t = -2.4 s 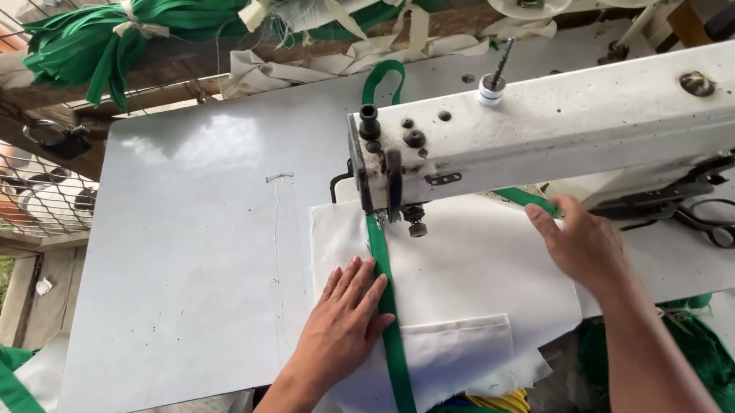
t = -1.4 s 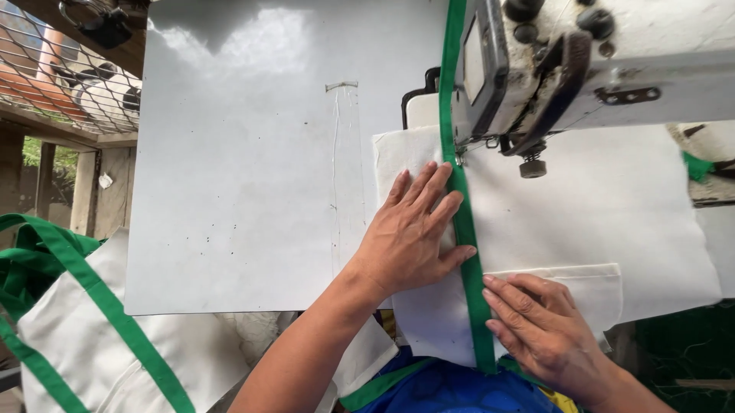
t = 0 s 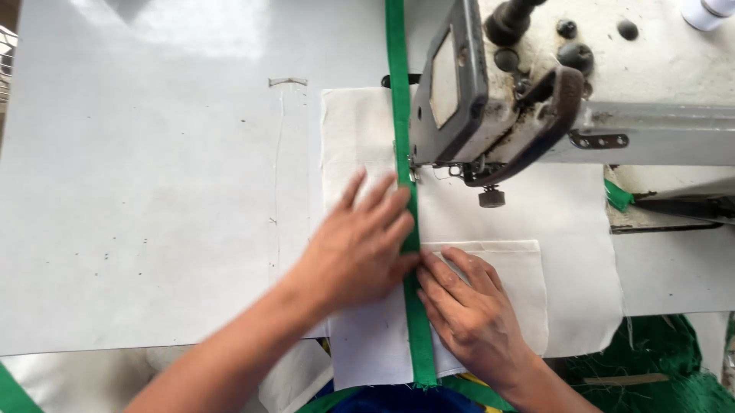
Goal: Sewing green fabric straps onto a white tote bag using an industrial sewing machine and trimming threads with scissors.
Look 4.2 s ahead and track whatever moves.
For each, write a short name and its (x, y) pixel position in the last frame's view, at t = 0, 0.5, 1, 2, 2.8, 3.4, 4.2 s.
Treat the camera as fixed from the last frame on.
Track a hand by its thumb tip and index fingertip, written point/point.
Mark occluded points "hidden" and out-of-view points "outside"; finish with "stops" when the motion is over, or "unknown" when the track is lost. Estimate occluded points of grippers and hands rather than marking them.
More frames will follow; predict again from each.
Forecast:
white tote bag panel with pocket: (482, 235) (486, 190) (484, 187) (472, 205) (473, 204) (469, 200) (473, 196)
green fabric strap: (402, 149) (403, 122) (402, 104) (404, 153) (403, 139) (400, 127) (405, 134)
left hand: (419, 258)/(405, 219) (405, 217)/(404, 177) (410, 258)/(404, 212) (420, 301)/(411, 281) (421, 298)/(405, 234) (418, 284)/(405, 222) (409, 291)/(421, 273)
right hand: (421, 289)/(417, 267) (416, 231)/(413, 212) (415, 242)/(410, 217) (430, 335)/(421, 307) (426, 332)/(422, 312) (422, 320)/(420, 300) (423, 313)/(426, 287)

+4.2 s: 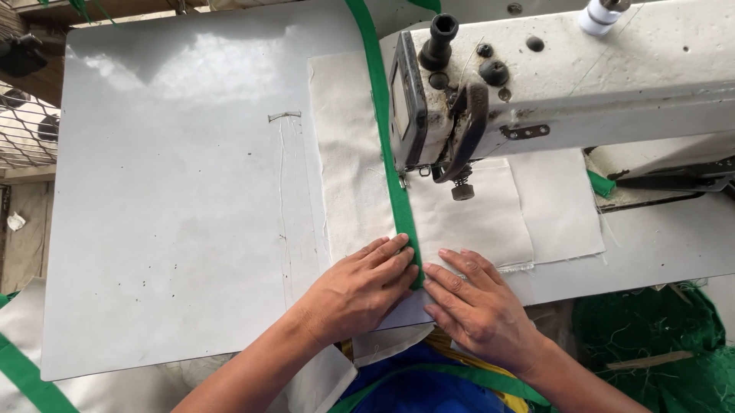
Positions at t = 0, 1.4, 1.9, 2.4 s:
green fabric strap: (387, 149) (400, 190) (398, 189) (394, 176)
left hand: (407, 286)/(417, 269) (412, 304)/(413, 287) (410, 305)/(412, 286) (407, 313)/(414, 283)
right hand: (423, 305)/(423, 282) (430, 230)/(441, 182) (477, 218)/(501, 174) (420, 324)/(425, 284)

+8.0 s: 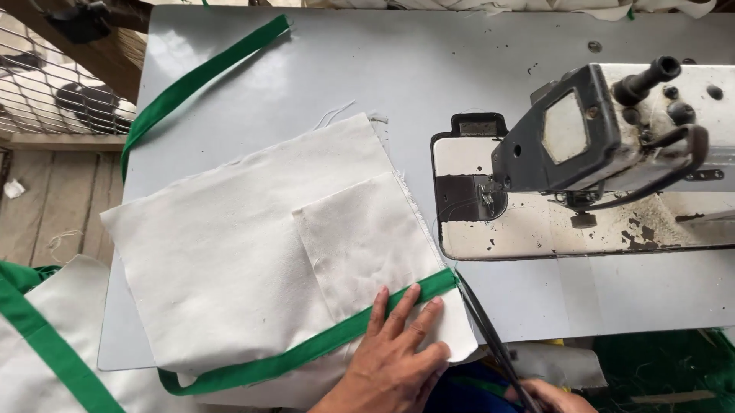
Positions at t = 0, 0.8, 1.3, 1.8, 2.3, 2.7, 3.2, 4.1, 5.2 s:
white tote bag panel with pocket: (276, 258) (270, 234) (295, 235) (299, 229) (399, 299) outside outside outside outside
green fabric strap: (230, 376) (266, 359) (277, 357) (219, 373) (288, 316) (253, 353) (227, 382) outside (70, 309)
large black scissors: (494, 342) (499, 348) (499, 358) (659, 287) hidden hidden hidden hidden hidden
left hand: (451, 363)/(434, 360) (432, 351)/(430, 352) (431, 361)/(433, 356) (352, 305)/(313, 244) (445, 275)/(422, 217) (215, 364)/(239, 412) (214, 394)/(190, 383) unknown
right hand: outside/(503, 390) outside/(498, 387) outside/(498, 406) (628, 340)/(652, 332) unknown

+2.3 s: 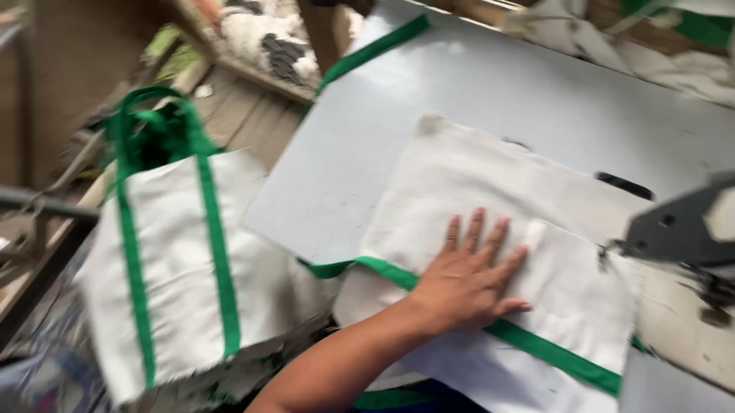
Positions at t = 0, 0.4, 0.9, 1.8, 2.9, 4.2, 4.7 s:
white tote bag panel with pocket: (505, 275) (474, 300) (423, 296) (406, 306) (406, 306) (442, 254) (448, 260)
green fabric strap: (373, 266) (344, 275) (313, 286) (195, 79) (307, 161) (494, 33) (546, 40)
left hand: (526, 303)/(525, 246) (317, 266)/(309, 314) (300, 289)/(288, 272) outside (182, 153)/(212, 196) (481, 108)/(485, 77) (466, 113)/(458, 94)

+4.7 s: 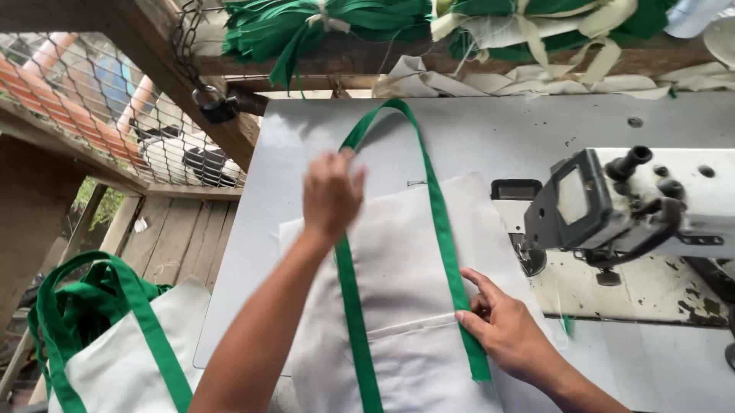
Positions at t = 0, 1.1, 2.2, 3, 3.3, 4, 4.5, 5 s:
white tote bag panel with pocket: (402, 304) (402, 304) (402, 271) (406, 271) (409, 269) (412, 280) stops
green fabric strap: (393, 103) (385, 109) (459, 248) (458, 251) (458, 227) (451, 215) (442, 213) (444, 218)
left hand: (363, 175)/(349, 163) (423, 168)/(400, 174) (462, 356)/(462, 338) (472, 368)/(468, 340) (479, 320)/(471, 304) (449, 196)/(444, 170) (426, 155)/(427, 152) (427, 158)/(431, 154)
right hand: (460, 316)/(458, 273) (469, 343)/(459, 302) (494, 369)/(491, 358) (494, 396)/(485, 382) (493, 401)/(484, 385) (495, 409)/(484, 391) stops

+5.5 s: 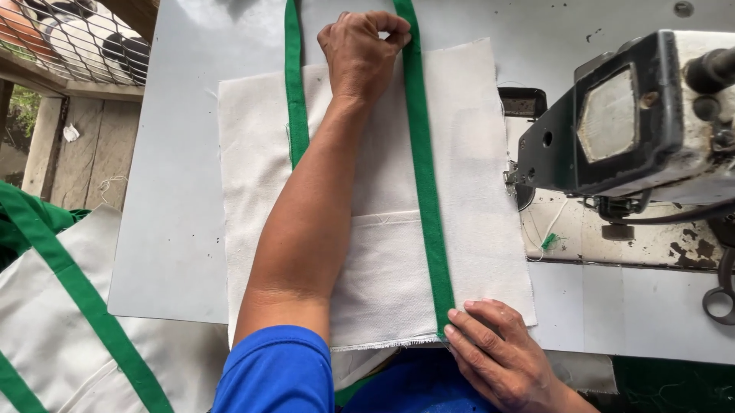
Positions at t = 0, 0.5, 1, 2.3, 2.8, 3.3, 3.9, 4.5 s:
white tote bag panel with pocket: (379, 201) (377, 199) (378, 200) (389, 222) (443, 297) (435, 301) (431, 287) (434, 299)
green fabric strap: (419, 132) (423, 149) (422, 143) (436, 133) (508, 205) (506, 211) (499, 194) (500, 206)
left hand: (408, 35)/(410, 31) (404, 43)/(403, 46) (405, 46)/(412, 44) (434, 152)/(425, 93) (509, 243)/(499, 170) (513, 258)/(499, 192) (510, 256)/(511, 195) (502, 258)/(512, 198)
right hand: (449, 344)/(449, 328) (448, 344)/(448, 332) (449, 344)/(448, 332) (466, 363)/(451, 348) outside (536, 401)/(539, 366) (533, 200)/(533, 202) (622, 208)/(618, 194)

